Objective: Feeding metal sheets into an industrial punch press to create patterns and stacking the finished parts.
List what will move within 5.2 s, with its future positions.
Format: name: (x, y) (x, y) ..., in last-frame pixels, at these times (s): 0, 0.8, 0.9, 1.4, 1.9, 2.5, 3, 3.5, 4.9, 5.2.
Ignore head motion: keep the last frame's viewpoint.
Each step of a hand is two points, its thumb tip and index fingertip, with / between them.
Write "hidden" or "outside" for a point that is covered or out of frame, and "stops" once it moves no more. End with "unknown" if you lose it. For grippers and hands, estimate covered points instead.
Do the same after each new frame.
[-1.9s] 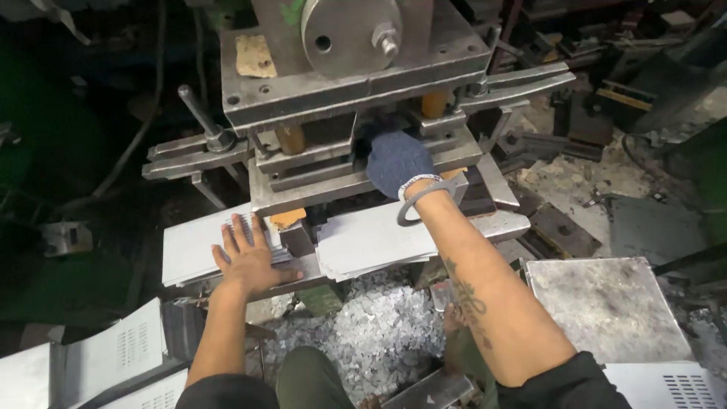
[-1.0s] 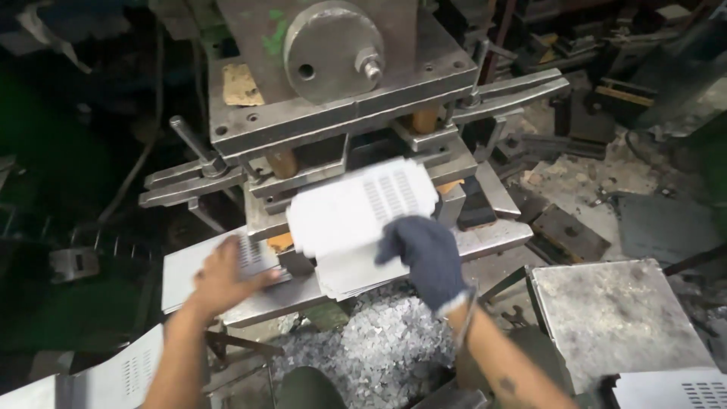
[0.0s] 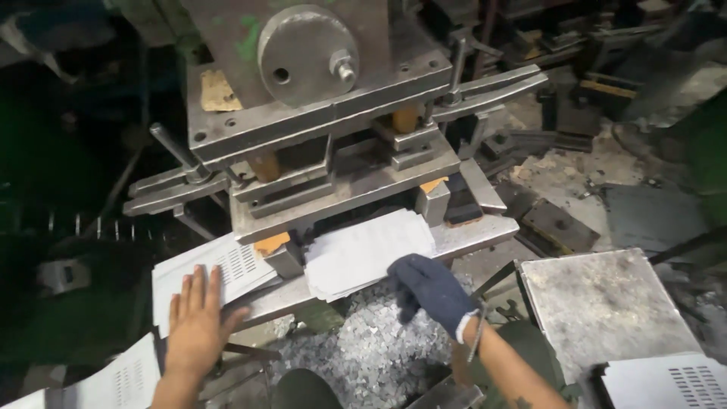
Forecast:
slotted metal sheet: (214, 279) (307, 283) (337, 279) (368, 175) (367, 169) (347, 175) hidden hidden (364, 245) (364, 252)
slotted metal sheet: hidden (208, 276) (208, 276) (208, 276) (208, 276) (208, 276) (208, 276) (208, 276) (211, 282) (155, 317)
left hand: (244, 307)/(210, 263) (277, 316)/(290, 289) (303, 317)/(319, 286) (275, 281)/(239, 246) (274, 285)/(238, 250) (279, 288)/(237, 252) (280, 290)/(235, 251) (281, 289)/(236, 250) (181, 303)/(152, 321) (107, 339)/(114, 344)
right hand: (397, 266)/(390, 277) (340, 321)/(337, 285) (338, 299)/(337, 274) (393, 179)/(390, 172) (382, 186)/(377, 177) (392, 171)/(385, 182) (353, 171)/(355, 171) (357, 169)/(362, 171) (386, 262)/(375, 267) (404, 270)/(395, 281)

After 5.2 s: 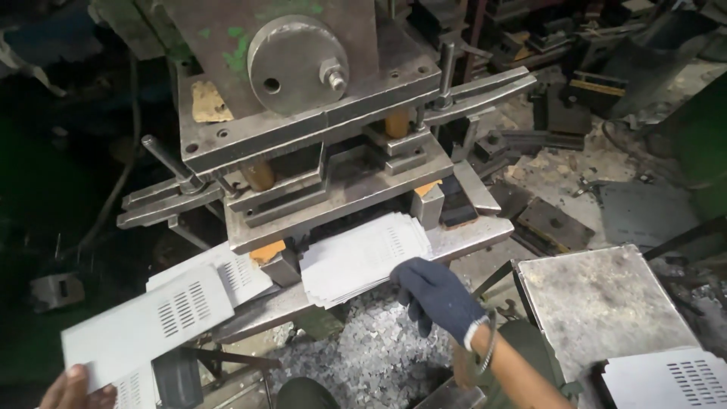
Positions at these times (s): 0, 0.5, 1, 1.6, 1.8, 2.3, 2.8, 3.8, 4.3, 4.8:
slotted metal sheet: (363, 256) (345, 261) (345, 261) (345, 261) (345, 261) (345, 261) hidden hidden hidden hidden
slotted metal sheet: (150, 326) (353, 203) hidden hidden hidden hidden (366, 242) (353, 256) stops
slotted metal sheet: (227, 270) (227, 270) (227, 270) (209, 285) (201, 297) (189, 322) hidden hidden hidden hidden
slotted metal sheet: hidden hidden hidden hidden hidden (189, 278) (189, 278) (189, 278) (189, 278) (203, 284)
left hand: (101, 350)/(107, 354) (285, 231)/(292, 223) (225, 293)/(235, 287) (156, 341)/(160, 341) (146, 346)/(157, 348) (137, 381)/(151, 379) unknown
right hand: (402, 272)/(393, 283) (348, 251)/(346, 253) (356, 177)/(363, 176) (349, 171)/(355, 171) (351, 168)/(356, 169) (366, 174)/(366, 171) (394, 259)/(382, 268) (344, 176)/(349, 176) (343, 170)/(351, 175) (361, 155)/(351, 154)

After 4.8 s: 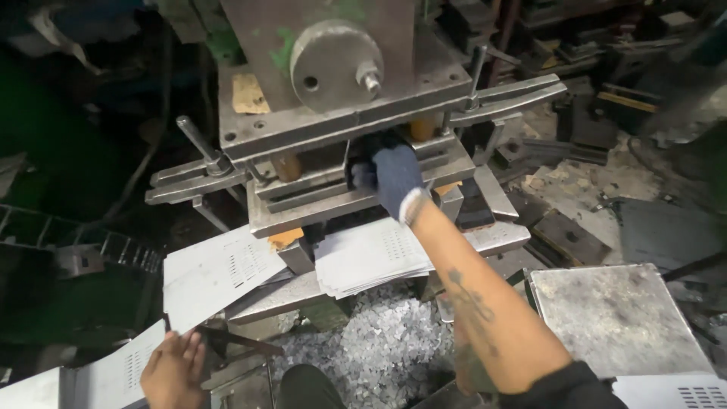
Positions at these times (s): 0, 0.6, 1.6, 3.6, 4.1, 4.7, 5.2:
slotted metal sheet: hidden (382, 250) (365, 259) hidden hidden hidden hidden
slotted metal sheet: (220, 274) (266, 284) hidden (358, 257) stops
slotted metal sheet: hidden (194, 275) (194, 275) hidden (357, 173) hidden hidden
slotted metal sheet: hidden hidden hidden hidden (195, 290) (195, 290) (206, 280)
left hand: (165, 337)/(178, 337) (188, 332)/(195, 328) (147, 304)/(134, 310) unknown
right hand: (379, 156)/(369, 154) (403, 269)/(394, 278) (361, 168)/(367, 173) (402, 293)/(392, 302) (355, 191)/(358, 192) (363, 166)/(372, 173) (363, 163)/(370, 171)

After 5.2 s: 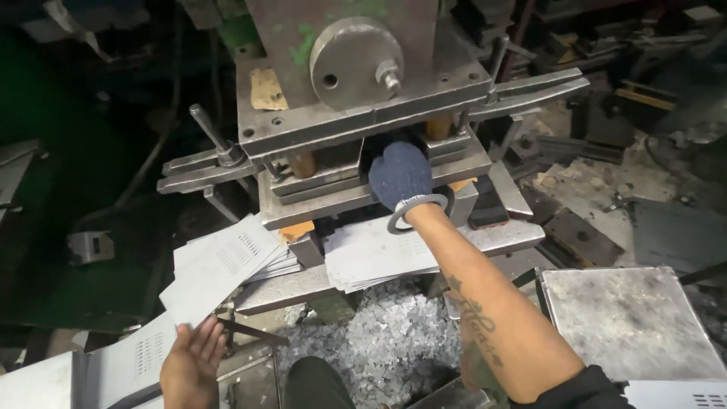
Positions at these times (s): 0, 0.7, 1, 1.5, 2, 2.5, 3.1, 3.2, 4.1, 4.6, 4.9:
slotted metal sheet: hidden (391, 227) (394, 244) (379, 250) (379, 250) (379, 250) (379, 250) (379, 250) hidden hidden hidden
slotted metal sheet: (220, 269) (184, 316) (297, 258) hidden hidden hidden hidden hidden (387, 247) (379, 255) (379, 255)
slotted metal sheet: hidden (217, 267) (217, 267) (217, 267) (217, 267) (224, 260) (227, 271) (229, 275) (236, 263) hidden hidden
left hand: (179, 333)/(188, 326) (153, 368)/(156, 356) (225, 317)/(241, 312) (296, 241)/(314, 234) (162, 285)/(157, 285) (196, 275)/(174, 281) (191, 320)/(195, 319) (193, 329)/(201, 325) (179, 333)/(193, 327) (309, 237)/(330, 233) (270, 334)/(283, 329)
right hand: (379, 158)/(385, 166) (415, 257)/(403, 268) (417, 269)/(409, 280) (369, 165)/(375, 169) (378, 156)/(387, 164) (379, 162)/(388, 171) (389, 163)/(387, 169) (395, 170)/(398, 170) (411, 275)/(403, 286) (371, 167)/(374, 174) (379, 165)/(387, 172)

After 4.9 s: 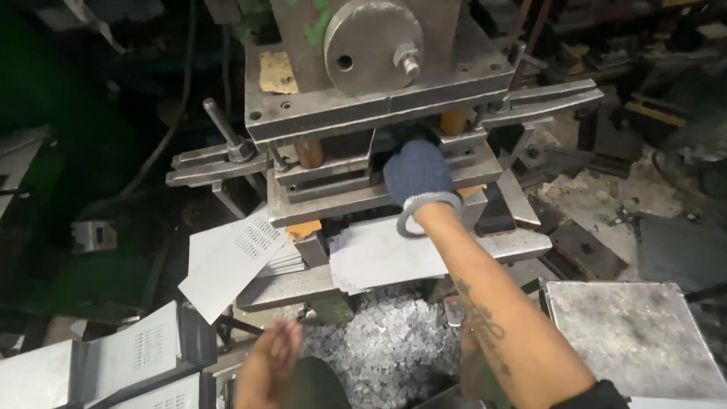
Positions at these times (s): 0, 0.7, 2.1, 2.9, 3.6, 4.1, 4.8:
slotted metal sheet: (234, 267) (235, 257) (396, 162) hidden hidden (397, 245) (387, 247)
slotted metal sheet: hidden hidden (242, 246) (242, 246) (224, 253) (223, 256) hidden
left hand: (273, 323)/(286, 319) (199, 318)/(207, 312) (320, 209)/(336, 206) (192, 272)/(187, 274) (181, 308)/(194, 307) (156, 315)/(177, 313) (298, 273)/(314, 268)
right hand: (393, 161)/(400, 169) (394, 158)/(400, 163) (392, 187)/(393, 193) (396, 157)/(403, 166) (403, 164)/(398, 160) (425, 265)/(414, 274) (387, 160)/(394, 163)

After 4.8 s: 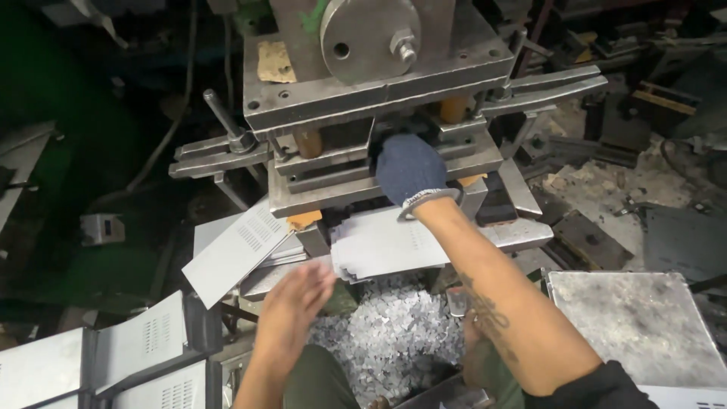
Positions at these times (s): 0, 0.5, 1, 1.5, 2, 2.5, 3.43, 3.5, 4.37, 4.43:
slotted metal sheet: hidden hidden hidden (403, 224) (387, 242) (387, 242) (387, 242) (387, 242) hidden hidden
slotted metal sheet: (237, 251) (237, 251) (232, 256) (186, 275) (390, 176) hidden hidden hidden (381, 246) (381, 246)
slotted metal sheet: hidden hidden hidden (234, 256) (234, 256) (234, 256) (231, 256) (218, 265) (392, 163) (393, 157)
left hand: (300, 270)/(316, 265) (197, 322)/(226, 317) (191, 302)/(209, 304) (126, 339)/(147, 334) (318, 213)/(334, 209) (261, 312)/(273, 305) (194, 317)/(204, 313) (181, 327)/(192, 323) (328, 205)/(343, 199) (324, 207)/(341, 202)
right hand: (387, 156)/(393, 158) (395, 154)/(401, 154) (399, 164)/(404, 163) (432, 254)/(416, 258) (397, 221)/(393, 218) (398, 147)/(406, 157) (403, 159)/(405, 158) (403, 160)/(401, 160) (395, 208)/(392, 200) (388, 178)/(390, 179)

